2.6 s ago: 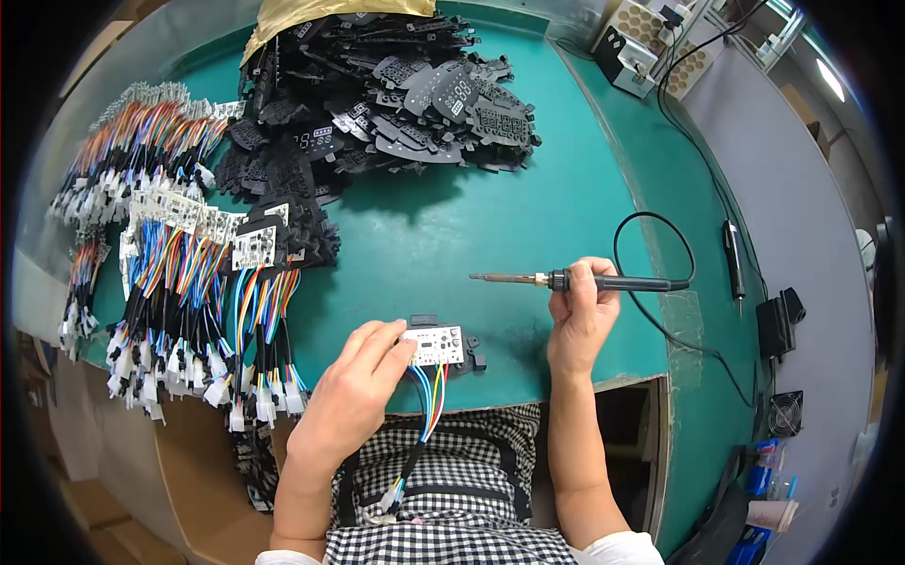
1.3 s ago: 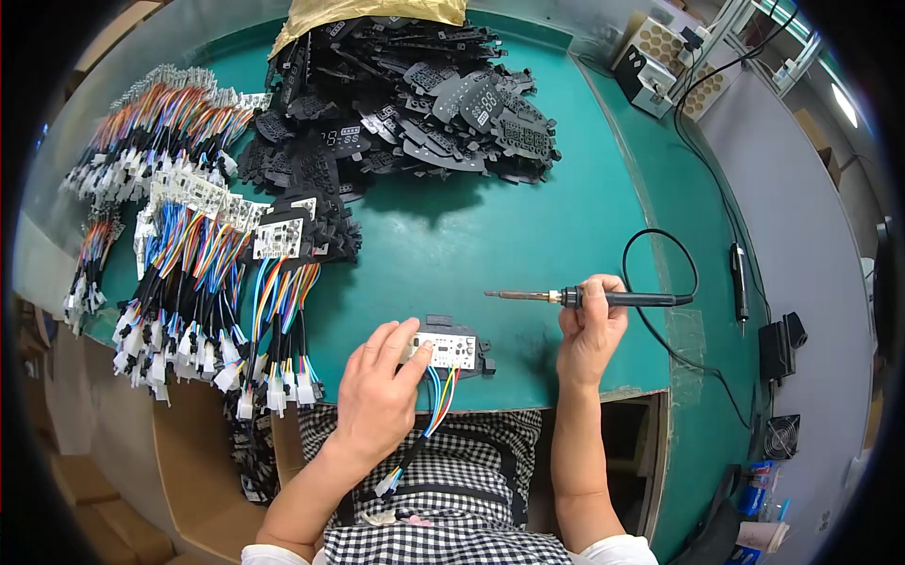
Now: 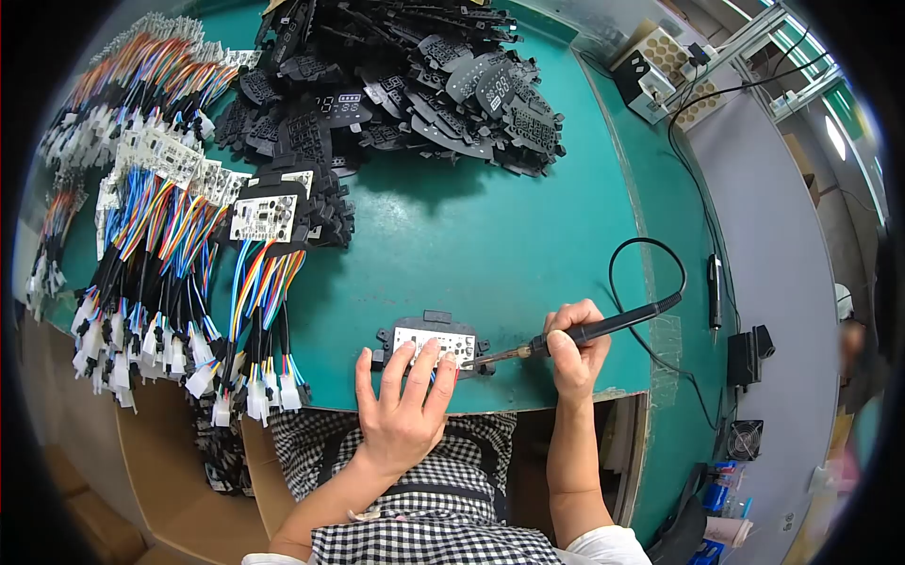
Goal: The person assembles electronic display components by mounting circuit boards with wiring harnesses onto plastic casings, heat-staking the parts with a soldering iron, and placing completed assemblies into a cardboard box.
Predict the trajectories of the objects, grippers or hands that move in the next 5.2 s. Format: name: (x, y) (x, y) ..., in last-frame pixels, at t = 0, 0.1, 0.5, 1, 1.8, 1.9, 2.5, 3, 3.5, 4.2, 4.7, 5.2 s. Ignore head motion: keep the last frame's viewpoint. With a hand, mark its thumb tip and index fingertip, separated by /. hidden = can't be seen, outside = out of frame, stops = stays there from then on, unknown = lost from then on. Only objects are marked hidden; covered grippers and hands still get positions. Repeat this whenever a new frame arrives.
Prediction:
soldering iron: (566, 334) (563, 337) (563, 337) (564, 336) (565, 336) (567, 337) (550, 299) (548, 298) (548, 300) (550, 305) (527, 301) (503, 303)

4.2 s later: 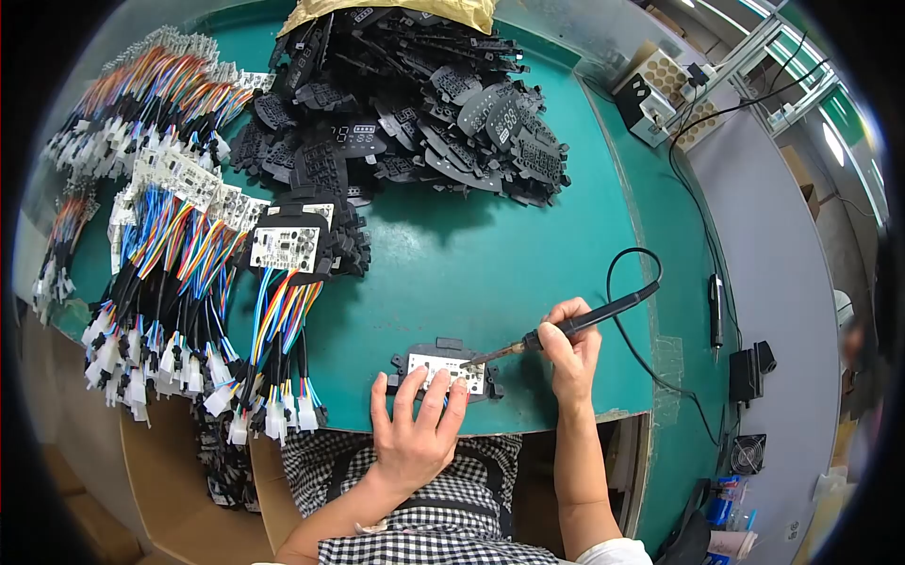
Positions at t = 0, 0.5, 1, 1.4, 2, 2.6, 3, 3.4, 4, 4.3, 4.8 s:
soldering iron: (556, 332) (534, 330) (512, 331) (511, 333) (510, 334) (511, 334) (549, 334) (542, 343) (515, 347) stops
left hand: (448, 412)/(456, 388) (449, 417)/(455, 391) (448, 415)/(454, 391) (440, 423)/(455, 388) (443, 420)/(455, 389) (448, 420)/(456, 390) (465, 443)/(457, 394) (411, 389)/(416, 376) (404, 387)/(402, 366) (405, 386)/(402, 367) unknown
right hand: (543, 326)/(551, 325) (521, 321)/(532, 321) (497, 326)/(509, 325) (494, 326)/(508, 324) (493, 327)/(507, 325) (493, 329)/(508, 327) (536, 326)/(546, 324) (529, 331)/(540, 334) (498, 340)/(511, 340) stops

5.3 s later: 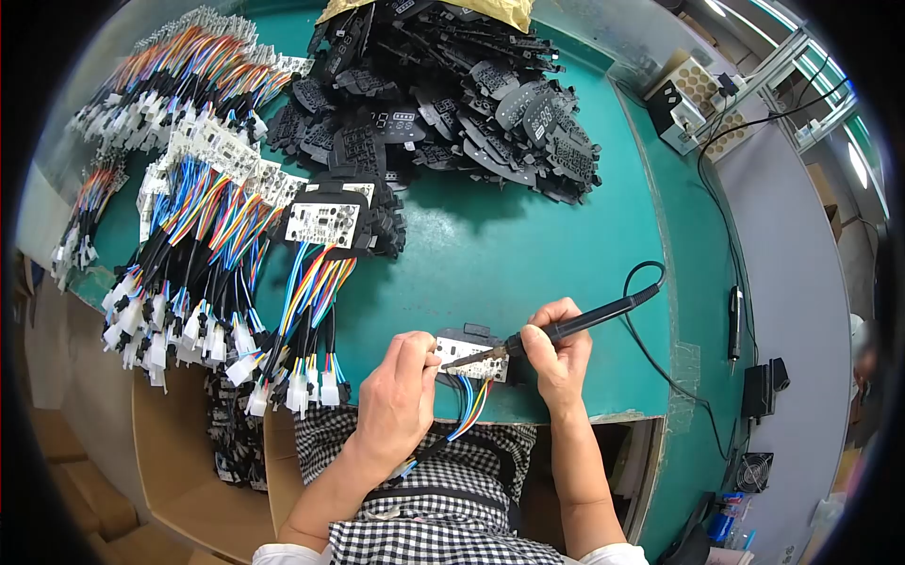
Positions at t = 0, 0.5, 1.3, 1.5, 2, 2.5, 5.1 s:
soldering iron: (566, 333) (589, 331) (612, 331) (621, 333) (616, 333) (615, 330) (578, 295)
white circuit board with wires: (472, 361) (472, 362) (476, 373) (384, 289) (302, 231) (323, 222) hidden
black plastic casing: (474, 355) (473, 356) (478, 357) (400, 267) (324, 219) (360, 191) hidden
stack of wired display assemblies: (332, 226) (332, 226) (332, 226) (332, 226) (332, 226) (334, 233) (282, 452)

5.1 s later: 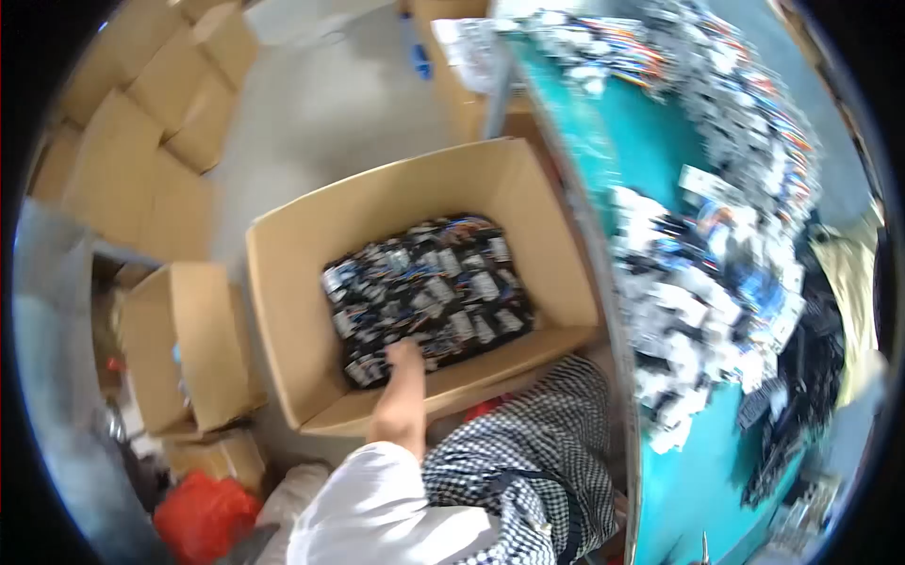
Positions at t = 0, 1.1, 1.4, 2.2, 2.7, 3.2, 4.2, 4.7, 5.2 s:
soldering iron: (706, 548) outside outside (707, 552) (706, 553) (707, 553) outside stops
black plastic casing: hidden (674, 511) (671, 511) (664, 512) (661, 511) (657, 509) stops
white circuit board with wires: hidden hidden hidden hidden hidden hidden (796, 340) hidden (700, 528)
left hand: (403, 339)/(399, 346) (664, 528)/(678, 522) (669, 524)/(702, 511) (671, 525)/(709, 506) (671, 526)/(709, 506) (671, 527)/(709, 506) (800, 322)/(809, 332) unknown
right hand: (713, 559)/(708, 559) outside (713, 557)/(711, 561) (712, 542)/(709, 546) (711, 542)/(708, 546) (711, 542)/(707, 548) outside stops

